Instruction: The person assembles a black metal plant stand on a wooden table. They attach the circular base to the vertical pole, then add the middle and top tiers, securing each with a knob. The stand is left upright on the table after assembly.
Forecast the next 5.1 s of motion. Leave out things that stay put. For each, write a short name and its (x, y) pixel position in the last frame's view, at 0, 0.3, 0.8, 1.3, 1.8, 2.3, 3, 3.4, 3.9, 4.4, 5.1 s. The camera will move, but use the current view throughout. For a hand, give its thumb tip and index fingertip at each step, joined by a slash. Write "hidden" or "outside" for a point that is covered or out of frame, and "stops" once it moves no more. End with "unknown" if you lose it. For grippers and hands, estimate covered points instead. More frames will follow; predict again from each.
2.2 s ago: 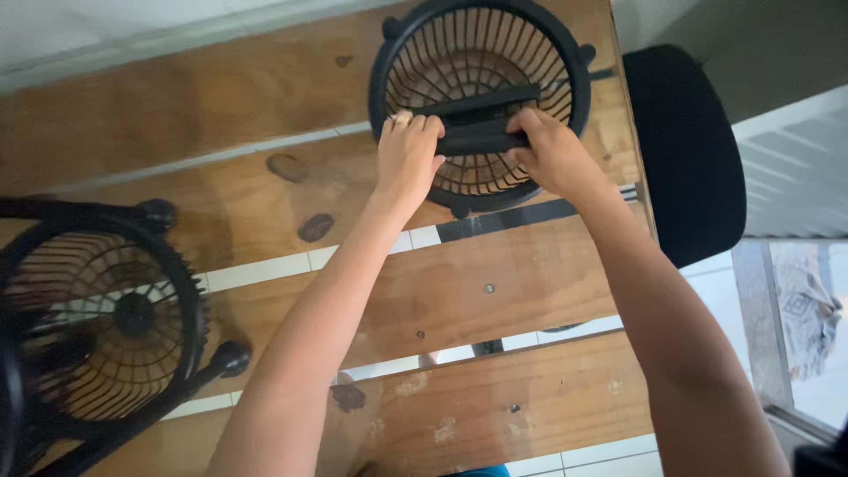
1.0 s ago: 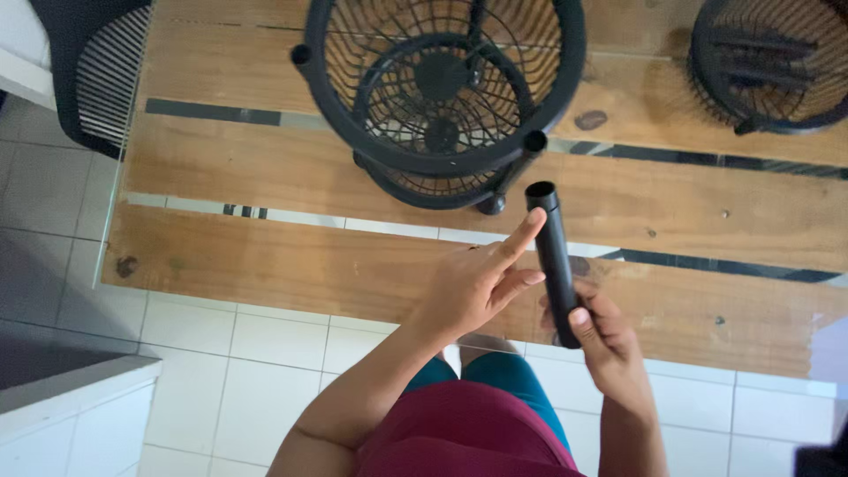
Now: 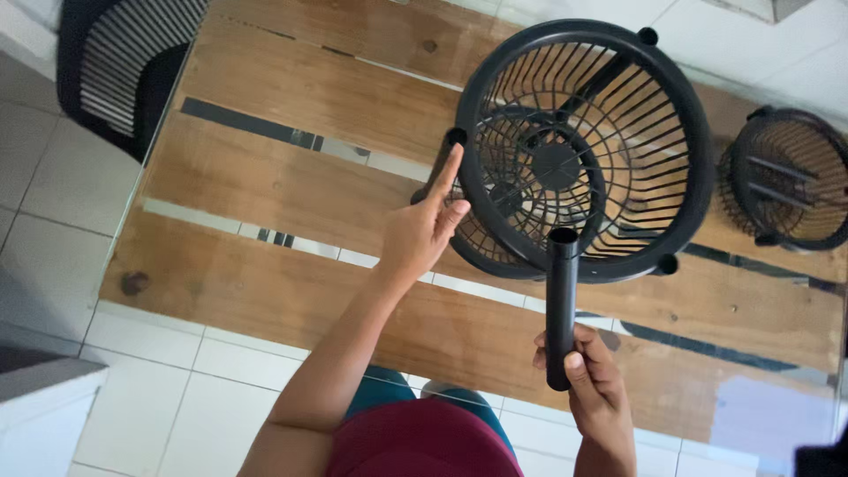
black plastic tube: (560, 309) (551, 309) (584, 223) (592, 217) (686, 209) (690, 224) (668, 266) (654, 277) (647, 251) (588, 54) outside
black two-tier basket stand: (553, 167) (553, 167) (568, 182) (560, 187) (515, 170) (503, 185) (500, 217) (488, 215) (481, 210) (528, 158) (535, 151)
left hand: (468, 204)/(452, 148) (472, 208)/(463, 154) (465, 186)/(463, 154) (482, 209)/(467, 180) (505, 196)/(477, 150) (516, 213)/(486, 170) (519, 235)/(478, 192) (521, 238)/(489, 193) (516, 222)/(481, 181) (494, 142)/(470, 135) (444, 85)/(442, 94)
right hand: (572, 353)/(554, 332) (552, 346)/(534, 330) (592, 249)/(607, 226) (603, 230)/(619, 195) (731, 229)/(755, 178) (771, 239)/(792, 186) (691, 297)/(785, 272) (678, 289)/(754, 303) (673, 277)/(767, 271) (693, 233)/(780, 131) (572, 287)/(609, 245)

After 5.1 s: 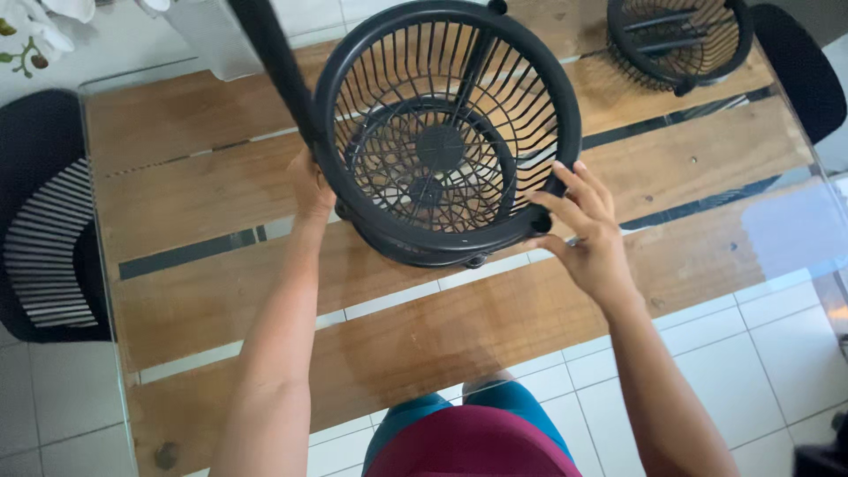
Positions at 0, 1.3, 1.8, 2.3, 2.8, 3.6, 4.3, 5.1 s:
black plastic tube: (272, 56) (244, 127) (244, 127) (244, 127) (244, 127) (244, 127) (244, 127) hidden
black plastic tube: (665, 44) (665, 44) (647, 55) (652, 48) (706, 53) (582, 294) (596, 306) (576, 250)
black two-tier basket stand: (437, 152) (415, 181) stops
left hand: (329, 150)/(334, 154) (674, 133)/(663, 131) (614, 55)/(615, 48) (616, 54)/(620, 44) (712, 76)/(709, 25) (590, 326)/(565, 260) (531, 336)/(507, 292) (511, 284)/(498, 271)
right hand: (531, 247)/(534, 197) (716, 92)/(725, 56) (672, 61)/(667, 40) (675, 56)/(673, 33) (730, 75)/(729, 42) (607, 326)/(584, 300) (621, 343)/(601, 319) (637, 249)/(596, 222)

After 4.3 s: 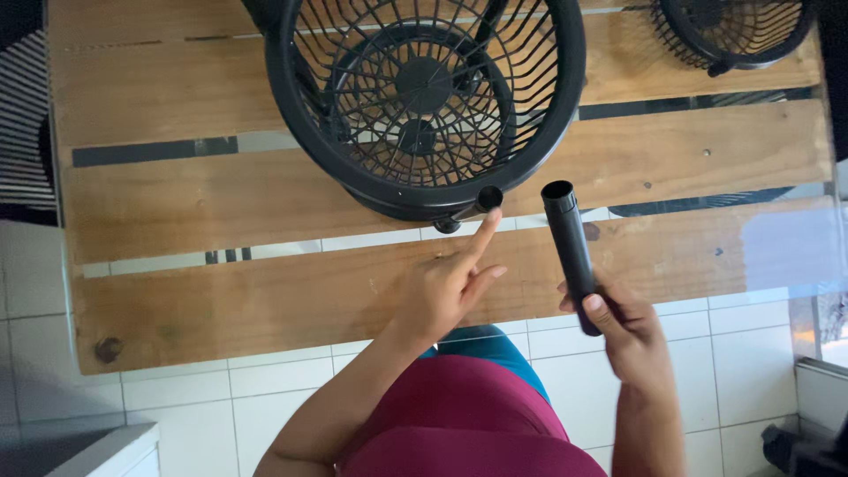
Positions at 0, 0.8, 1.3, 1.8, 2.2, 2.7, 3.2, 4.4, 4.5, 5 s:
black plastic tube: (258, 11) hidden hidden hidden hidden hidden hidden outside outside outside
black plastic tube: (574, 258) (544, 193) (547, 194) (618, 130) (623, 142) (617, 158) (625, 153) (355, 54) (268, 40) outside
black two-tier basket stand: (423, 93) (417, 92) (394, 93) (379, 73) (396, 81) (394, 76) (395, 80) (413, 106) (416, 104) (429, 114)
left hand: (499, 274)/(484, 223) (492, 220)/(483, 205) (463, 233)/(440, 207) (447, 198)/(402, 184) (451, 201)/(416, 165) (460, 206)/(414, 168) (459, 205)/(423, 152) (346, 188)/(339, 186) (330, 176)/(337, 174) (313, 107)/(319, 106)
right hand: (587, 299)/(575, 272) (634, 197)/(598, 156) (647, 189)/(608, 145) (701, 136)/(673, 81) (658, 163)/(693, 105) (642, 203)/(703, 163) (655, 207)/(737, 169) (550, 199)/(534, 158) (542, 204)/(525, 170) (460, 244)/(436, 216)

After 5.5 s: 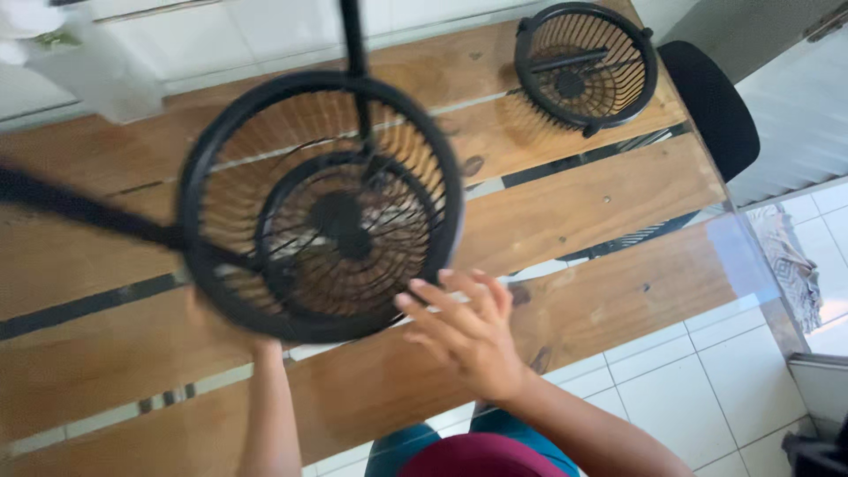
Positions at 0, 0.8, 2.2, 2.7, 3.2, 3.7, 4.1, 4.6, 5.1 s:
black plastic tube: (352, 33) hidden (369, 43) hidden hidden hidden hidden hidden hidden
black plastic tube: (73, 205) hidden (130, 223) (130, 223) (130, 223) (130, 223) hidden hidden hidden
black plastic tube: (568, 61) (568, 61) (595, 213) (509, 337) (510, 340) (527, 313) (489, 274) (430, 290) (422, 278)
left hand: (236, 283)/(234, 282) (583, 111)/(580, 106) (581, 273)/(563, 213) (508, 373)/(471, 307) (471, 349)/(430, 296) (424, 344)/(406, 333) (438, 308)/(412, 285) (438, 302)/(430, 284) (438, 299)/(438, 286)
right hand: (413, 335)/(405, 299) (632, 103)/(626, 86) (612, 236)/(598, 231) (534, 361)/(513, 358) (536, 363)/(513, 358) (562, 346)/(556, 311) (559, 283)/(533, 240) (485, 269)/(446, 242) (477, 271)/(458, 253)

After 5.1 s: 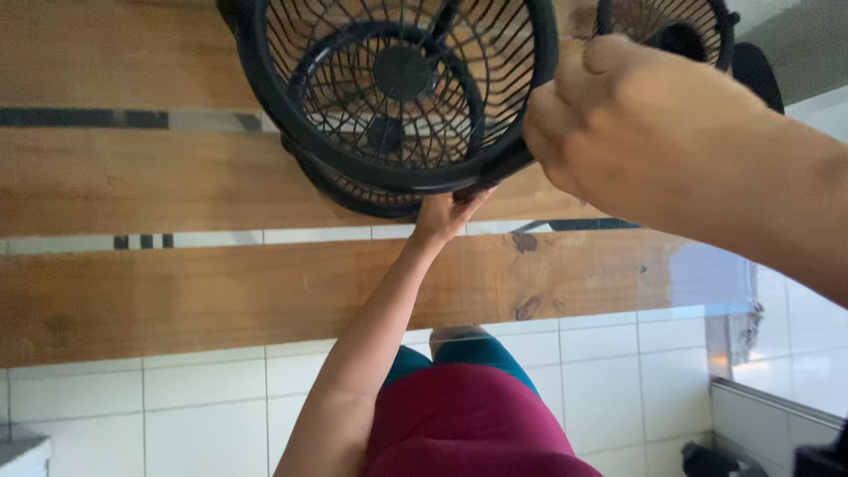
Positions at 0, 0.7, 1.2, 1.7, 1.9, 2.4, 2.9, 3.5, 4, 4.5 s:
black plastic tube: hidden hidden hidden outside outside outside outside outside (323, 78) (373, 145)
black plastic tube: (583, 113) (594, 164) (592, 98) (534, 125) (556, 126) (536, 154) (564, 152) (673, 36) (711, 26) (737, 62)
black two-tier basket stand: (400, 82) (377, 68) (385, 63) (439, 74) (445, 74) (457, 71) (461, 61) (452, 46) (461, 61) (460, 70)
left hand: (493, 189)/(493, 179) (441, 184)/(416, 200) (463, 175)/(451, 179) (484, 180)/(474, 164) (498, 200)/(483, 182) (644, 124)/(612, 109) (642, 143)/(623, 104) (288, 11)/outside (369, 82)/(371, 96) (350, 121)/(361, 124)
right hand: (619, 133)/(607, 108) (602, 192)/(680, 153) (626, 135)/(678, 37) (498, 119)/(519, 130) (511, 120)/(538, 140) (516, 154)/(510, 109) (533, 140)/(524, 123) (651, 48)/(664, 51) (406, 111)/(448, 16) (285, 87)/(326, 135)

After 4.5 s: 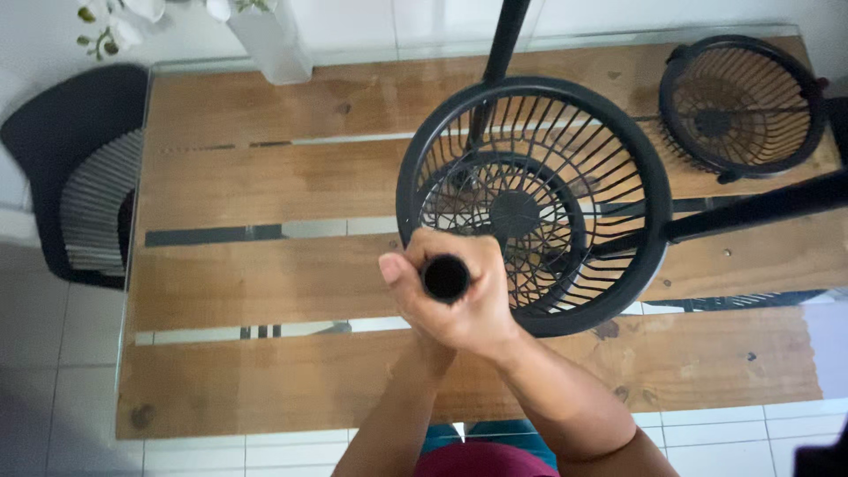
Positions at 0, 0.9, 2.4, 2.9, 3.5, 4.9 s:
black plastic tube: (506, 37) (372, 69) (396, 249) (360, 227) (414, 223) hidden
black plastic tube: (445, 281) (612, 251) (791, 225) (759, 245) (836, 198) (836, 198)
black plastic tube: (768, 205) (629, 31) (512, 36) (528, 48) outside outside
black two-tier basket stand: (514, 215) (489, 191) (501, 218) (500, 225) (512, 203) (512, 203)
round black basket: (739, 109) (739, 109) (739, 109) (739, 109) (739, 109) (755, 139)
left hand: (425, 259)/(434, 260) (589, 283)/(563, 259) (403, 243)/(413, 233) (423, 223)/(424, 226) (582, 432)/(572, 411) (685, 172)/(651, 139)
right hand: (385, 263)/(413, 291) (570, 268)/(573, 257) (335, 249)/(388, 275) (325, 255)/(353, 211) (703, 356)/(722, 295) (792, 188)/(829, 155)

